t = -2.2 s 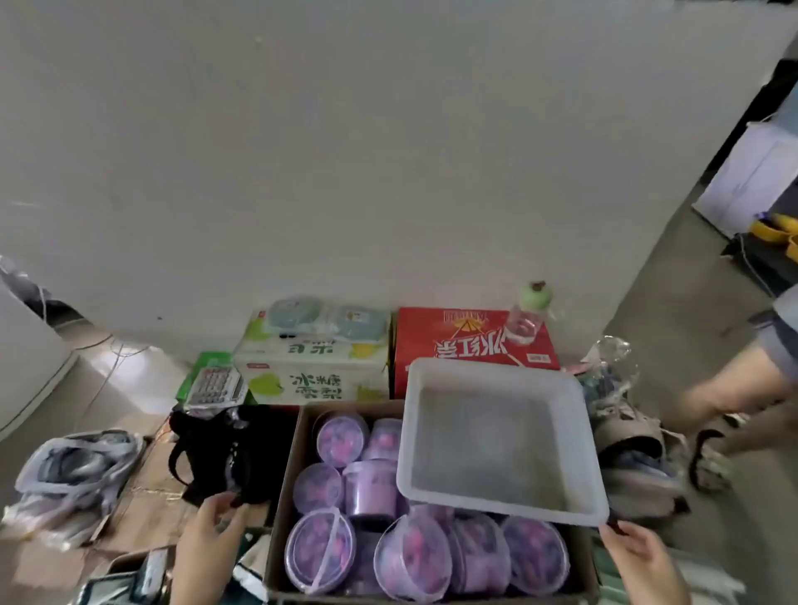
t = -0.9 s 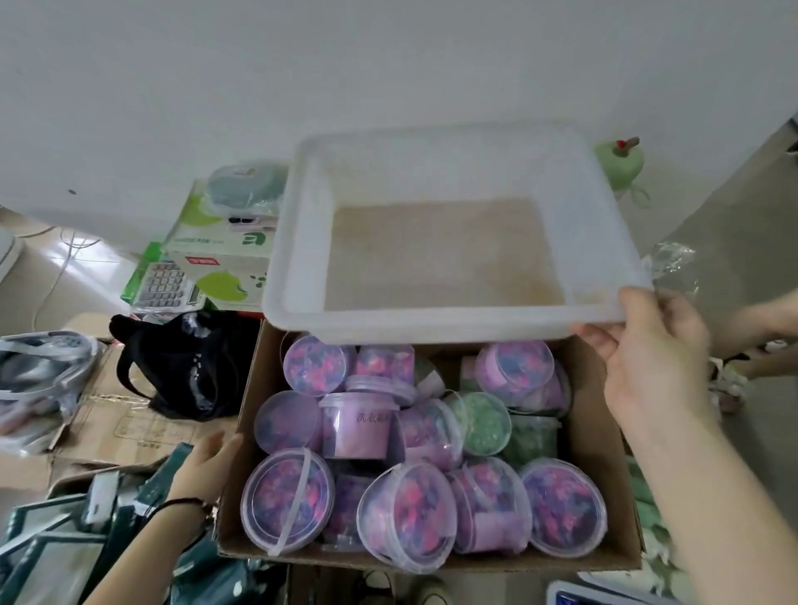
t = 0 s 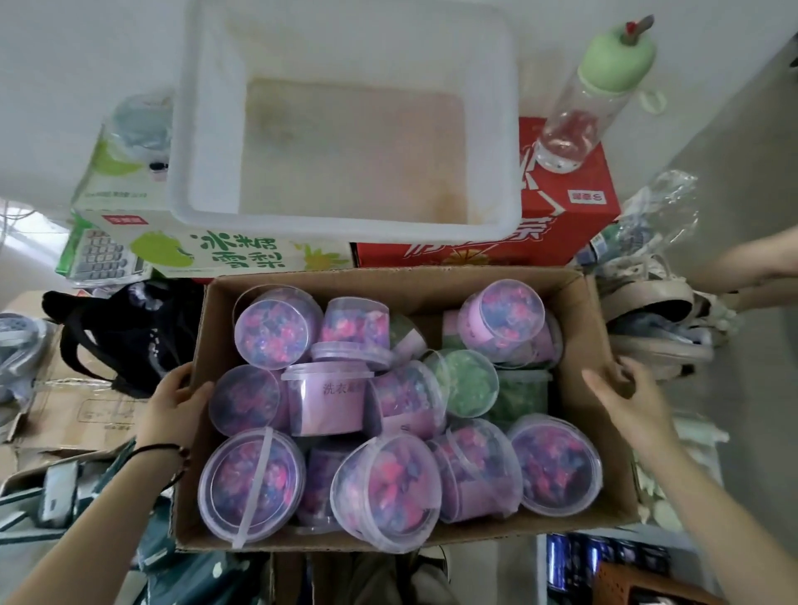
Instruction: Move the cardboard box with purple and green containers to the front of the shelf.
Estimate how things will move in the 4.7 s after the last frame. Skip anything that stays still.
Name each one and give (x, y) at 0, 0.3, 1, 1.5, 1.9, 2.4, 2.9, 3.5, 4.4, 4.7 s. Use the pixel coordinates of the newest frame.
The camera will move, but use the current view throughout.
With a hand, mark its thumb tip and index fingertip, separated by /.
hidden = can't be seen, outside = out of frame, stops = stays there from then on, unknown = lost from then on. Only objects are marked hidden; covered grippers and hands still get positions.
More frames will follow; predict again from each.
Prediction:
cardboard box of purple and green containers: (405, 409) (405, 409) (420, 463) (405, 551) outside outside outside hidden hidden hidden
left hand: (207, 385)/(200, 368) (211, 377)/(207, 366) (187, 443)/(178, 415) (105, 528)/(88, 485) (12, 553)/(3, 504) (58, 528)/(75, 469) outside/(481, 556) outside unknown
right hand: (582, 370)/(611, 359) (590, 392)/(598, 369) (613, 423)/(629, 392) (658, 465)/(674, 425) (693, 551)/(717, 508) outside outside unknown

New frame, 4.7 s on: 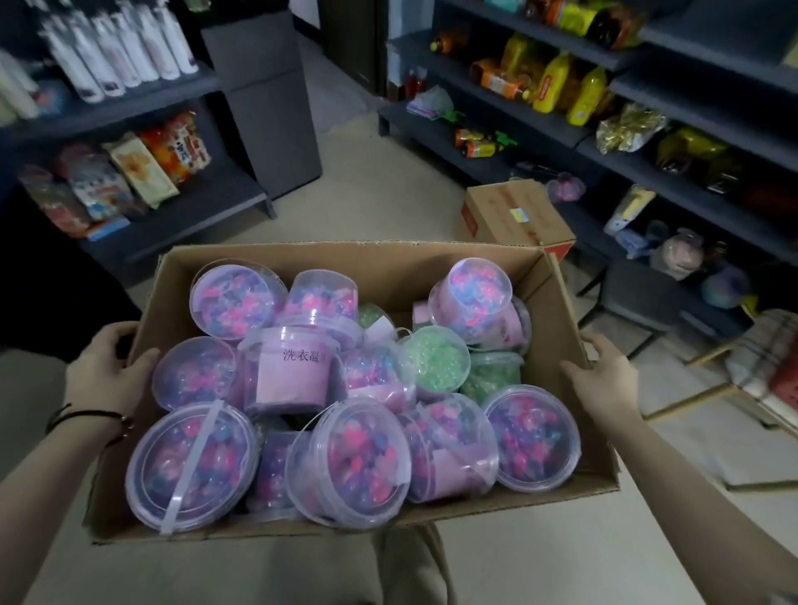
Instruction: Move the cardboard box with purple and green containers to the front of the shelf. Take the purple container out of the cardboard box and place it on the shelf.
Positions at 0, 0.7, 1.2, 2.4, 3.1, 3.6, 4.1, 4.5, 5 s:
cardboard box of purple and green containers: (355, 387) (410, 197) (432, 121) (505, 123) (518, 175) (523, 180) (532, 164) stops
purple laundry pod container: (289, 369) (289, 369) (289, 369) (289, 369) (289, 369) (289, 369) (289, 369) (525, 158) (527, 154)
purple laundry pod container: (471, 297) (471, 297) (471, 297) (471, 297) (471, 297) (471, 297) (471, 297) (570, 266) (567, 267)
left hand: (155, 357)/(140, 334) (291, 156)/(284, 143) (352, 77)/(351, 67) (484, 85)/(489, 79) (505, 137)/(512, 132) (511, 143)/(519, 136) (530, 152)/(537, 146) (528, 163)/(533, 149) (523, 161)/(527, 149)
right hand: (562, 364)/(572, 339) (545, 205)/(557, 193) (538, 154)/(550, 149) (547, 168)/(560, 166) (553, 223)/(566, 224) (559, 228)/(571, 233) (553, 181)/(575, 190) (573, 186)/(602, 205) (573, 181)/(591, 199)

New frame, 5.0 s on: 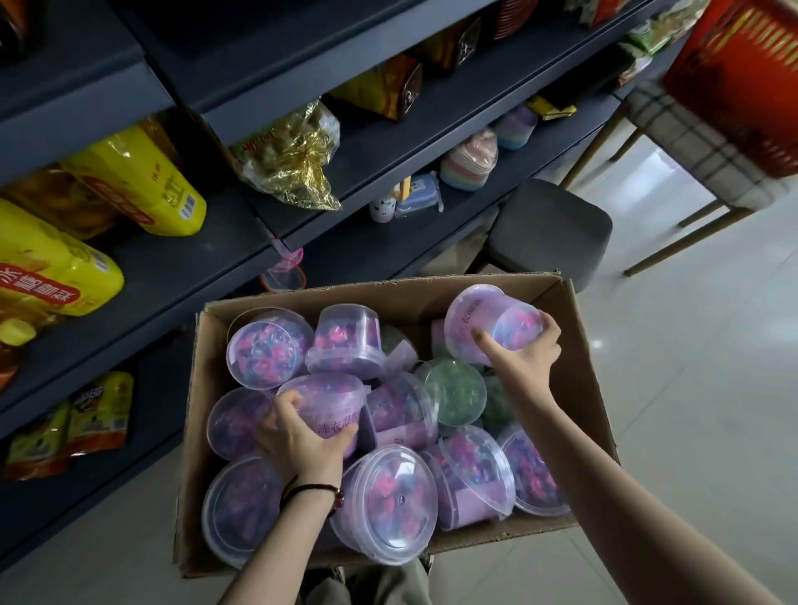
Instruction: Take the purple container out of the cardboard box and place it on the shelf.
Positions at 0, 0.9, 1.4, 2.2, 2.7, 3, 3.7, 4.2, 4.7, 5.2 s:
purple laundry pod container: (324, 409) (354, 396) (346, 381) hidden hidden hidden hidden hidden hidden hidden
purple laundry pod container: (493, 326) (450, 375) (449, 363) hidden hidden hidden hidden hidden hidden hidden
left hand: (352, 428)/(303, 401) (375, 411)/(298, 358) (365, 391)/(288, 353) unknown
right hand: (476, 332)/(535, 309) (427, 400)/(476, 359) (424, 388)/(467, 350) unknown

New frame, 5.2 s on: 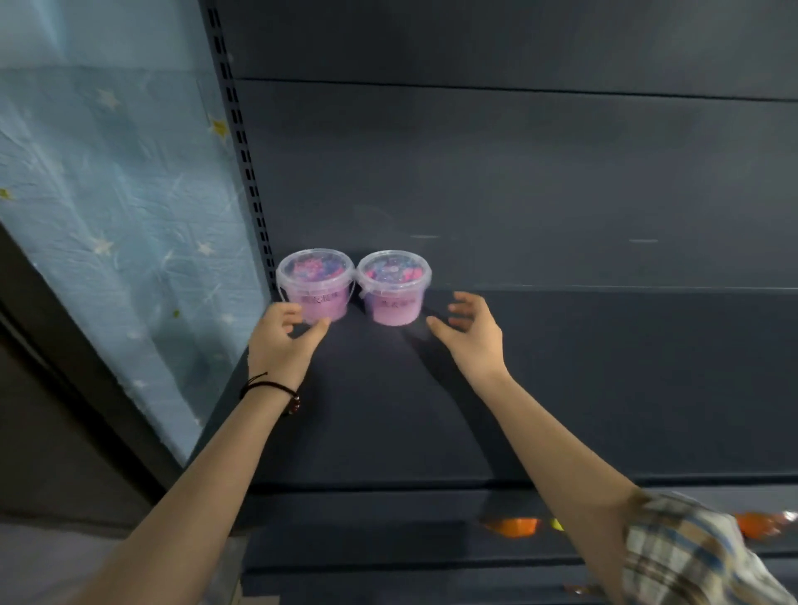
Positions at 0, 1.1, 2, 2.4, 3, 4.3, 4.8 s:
left hand: (328, 321)/(303, 311) outside outside outside outside outside outside
right hand: (428, 322)/(454, 296) outside outside outside outside outside outside

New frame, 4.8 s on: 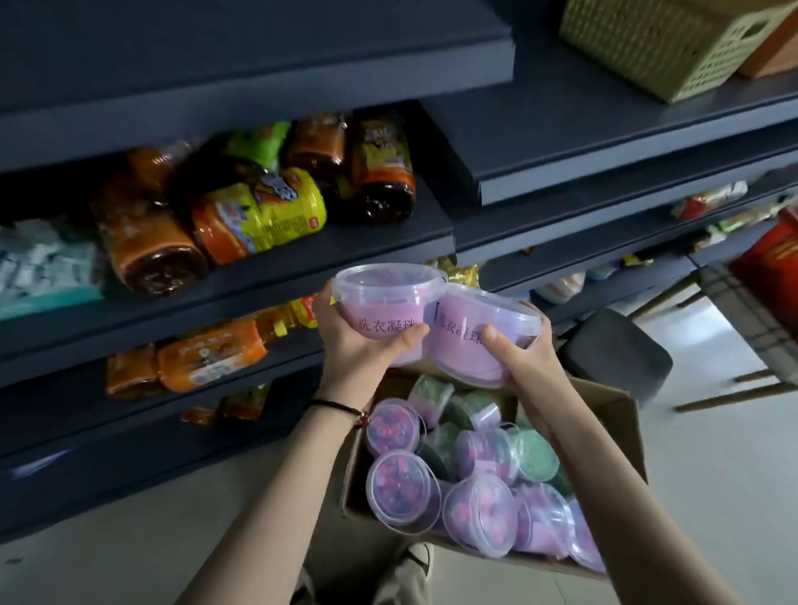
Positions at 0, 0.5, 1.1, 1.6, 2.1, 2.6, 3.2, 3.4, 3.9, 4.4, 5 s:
purple laundry pod container: (388, 312) outside hidden outside outside outside outside stops
purple laundry pod container: (481, 333) (47, 190) outside outside outside outside outside stops
left hand: (425, 333)/(353, 280) outside unknown
right hand: (475, 331)/(503, 306) outside/(143, 117) unknown

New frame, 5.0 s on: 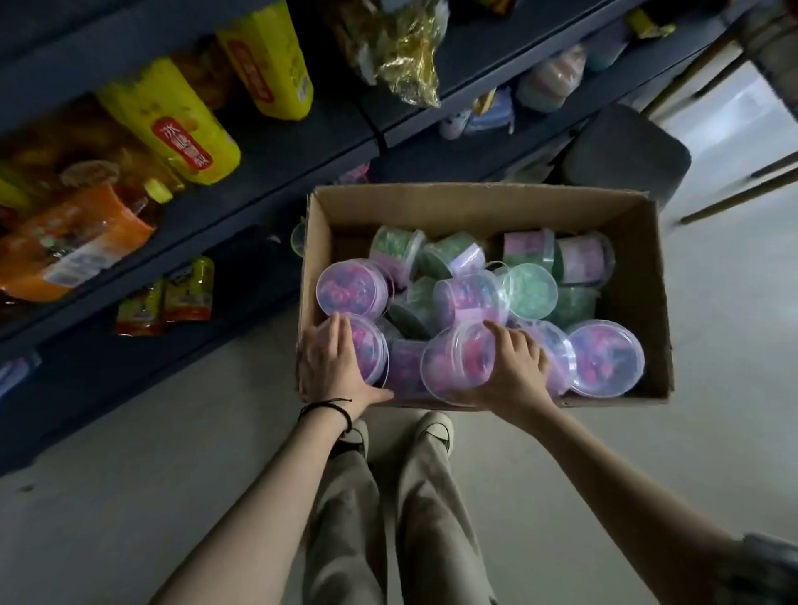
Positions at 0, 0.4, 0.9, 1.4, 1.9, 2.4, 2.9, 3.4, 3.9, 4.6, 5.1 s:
purple laundry pod container: (354, 349) (361, 335) (411, 296) (420, 287) (414, 269) hidden hidden hidden hidden hidden hidden
purple laundry pod container: (460, 362) (465, 317) (491, 317) (493, 319) (512, 275) hidden hidden hidden hidden hidden hidden
left hand: (396, 388)/(337, 311) (392, 366)/(352, 305) (436, 344)/(396, 280) (434, 315)/(405, 282) (436, 284)/(381, 235) unknown
right hand: (444, 390)/(488, 317) (449, 343)/(472, 276) (467, 327)/(516, 263) (476, 353)/(522, 282) (491, 286)/(530, 244) (221, 73)/outside unknown

